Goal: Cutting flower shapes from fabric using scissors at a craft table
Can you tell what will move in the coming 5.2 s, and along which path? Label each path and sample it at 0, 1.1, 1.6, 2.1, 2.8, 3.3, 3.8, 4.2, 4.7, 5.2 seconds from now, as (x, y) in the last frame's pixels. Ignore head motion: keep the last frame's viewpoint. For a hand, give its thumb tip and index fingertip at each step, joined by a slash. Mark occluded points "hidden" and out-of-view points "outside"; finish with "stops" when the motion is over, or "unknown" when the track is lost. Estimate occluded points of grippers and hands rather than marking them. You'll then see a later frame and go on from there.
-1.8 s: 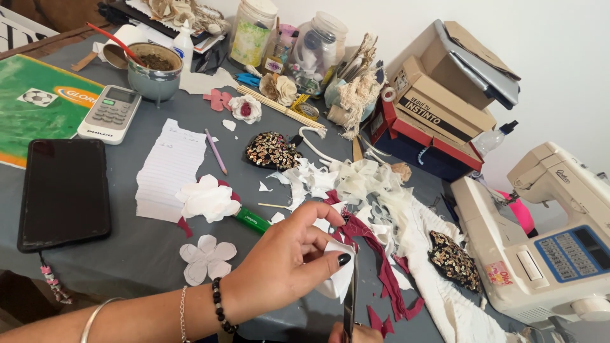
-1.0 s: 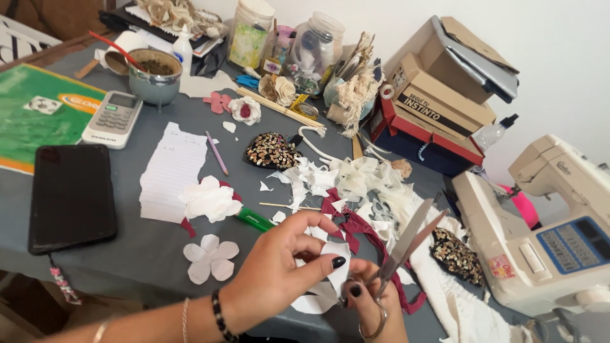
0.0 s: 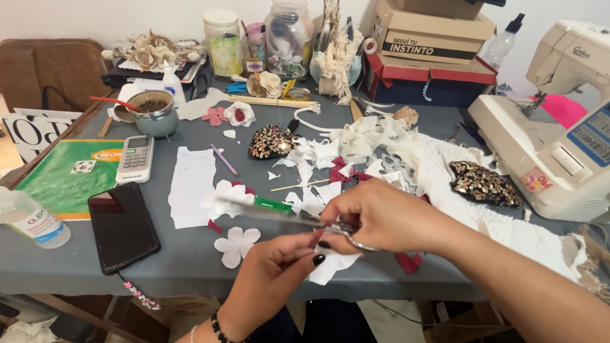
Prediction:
metal scissors: (319, 226) (363, 229) (378, 240) (373, 245) (343, 262) (345, 254) (351, 249) (344, 252) (346, 252) (350, 252)
white fabric petal piece: (322, 246) (311, 261) (313, 254) (307, 244) (311, 219) (307, 216) (302, 218) (303, 223) stops
left hand: (315, 258)/(324, 238) (312, 270)/(323, 232) (312, 259)/(315, 263) (311, 255)/(288, 261) (318, 235)/(283, 243) (315, 234)/(296, 239) (307, 239)/(293, 238) (306, 248)/(300, 238) (307, 245)/(283, 238) (306, 246)/(282, 234)
right hand: (331, 242)/(329, 242) (333, 262)/(342, 277) (343, 259)/(331, 264) (356, 265)/(343, 282) (327, 299)/(334, 303) (332, 289)/(341, 304) (350, 295)/(348, 304) (333, 300)/(340, 304) (338, 295)/(346, 303) (354, 296)/(351, 303)

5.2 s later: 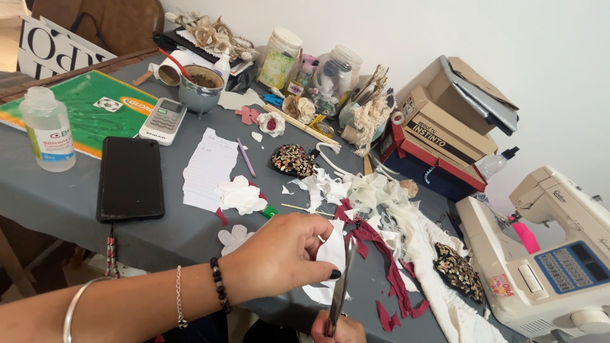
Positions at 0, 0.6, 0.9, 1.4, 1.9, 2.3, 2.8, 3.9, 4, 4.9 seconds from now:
metal scissors: (338, 293) (336, 294) (336, 294) (338, 294) (393, 265) (372, 222) (382, 257) (395, 229) (402, 230) (408, 220)
white fabric petal piece: (333, 249) (332, 249) (331, 249) (329, 250) (241, 251) (206, 220) (204, 214) (215, 222) stops
white fabric scrap: (333, 234) (333, 234) (333, 234) (333, 234) (333, 234) (333, 234) (333, 234) (333, 234) (333, 234) (360, 223)
left hand: (330, 271)/(313, 251) (324, 273)/(308, 252) (321, 272)/(302, 249) (321, 272)/(300, 252) (234, 263)/(241, 264) (181, 241)/(202, 222) (205, 265)/(203, 244) (199, 218)/(212, 210) (202, 215)/(219, 206) (353, 216)/(359, 212)
right hand: (329, 338)/outside (321, 339)/(319, 341) (321, 340)/(320, 342) (326, 341)/outside (378, 292)/(365, 303) (358, 240)/(356, 252) (375, 259)/(366, 266) (380, 238)/(366, 250) (389, 235)/(372, 246) (375, 228)/(366, 213)

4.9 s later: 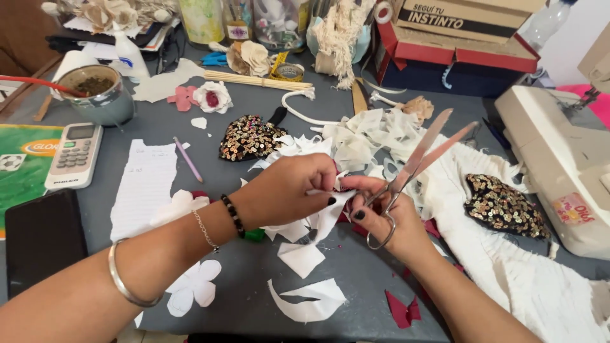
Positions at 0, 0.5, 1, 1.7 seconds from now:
metal scissors: (400, 181) (378, 187) (326, 293) (314, 293)
white fabric scrap: (334, 205) (302, 192) (306, 203) (258, 245)
left hand: (321, 198)/(326, 193) (298, 187)/(298, 188) (298, 204)/(301, 203) (229, 253)/(228, 256)
right hand: (352, 210)/(343, 185) (349, 220)/(348, 224) (367, 306)/outside (334, 324)/outside

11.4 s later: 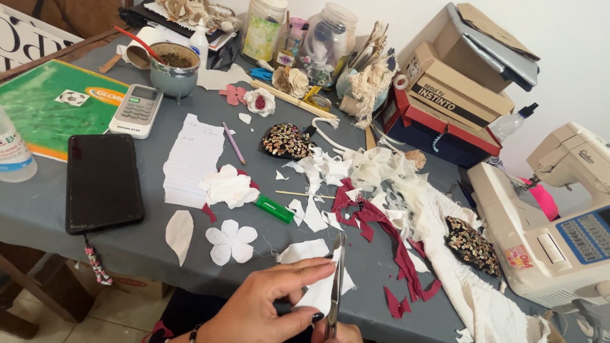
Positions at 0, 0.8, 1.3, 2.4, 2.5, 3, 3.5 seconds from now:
metal scissors: (335, 303) (398, 310) (360, 310) (367, 318) (370, 321) (313, 329) (340, 328)
white fabric scrap: (321, 289) (297, 340) outside (272, 305) (300, 308) (372, 278) (374, 280)
left hand: (309, 309)/(332, 264) outside outside (256, 317)/(262, 307) (274, 306)/(292, 298) (362, 273)/(374, 271) (375, 279)/(368, 281)
right hand: (316, 342)/outside (358, 342)/(334, 312) outside (312, 333)/(312, 334) (313, 333)/(314, 329) (316, 338)/(303, 338) outside

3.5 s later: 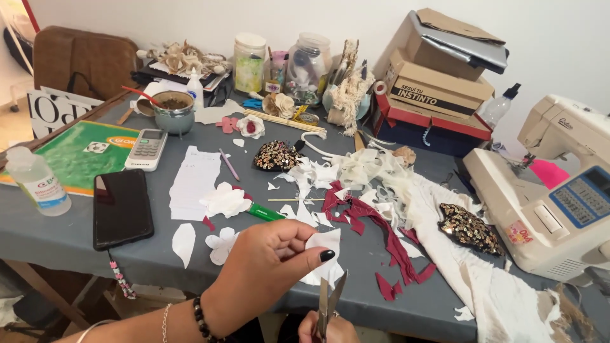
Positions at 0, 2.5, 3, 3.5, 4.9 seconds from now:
metal scissors: (325, 313) hidden hidden (362, 265) (356, 273)
white fabric scrap: (325, 252) (325, 256) (331, 242) (333, 227) (335, 236)
left hand: (324, 251)/(321, 255) (323, 257)/(323, 262) (332, 241)/(328, 248) (331, 227)/(336, 231) (328, 238)/(317, 252)

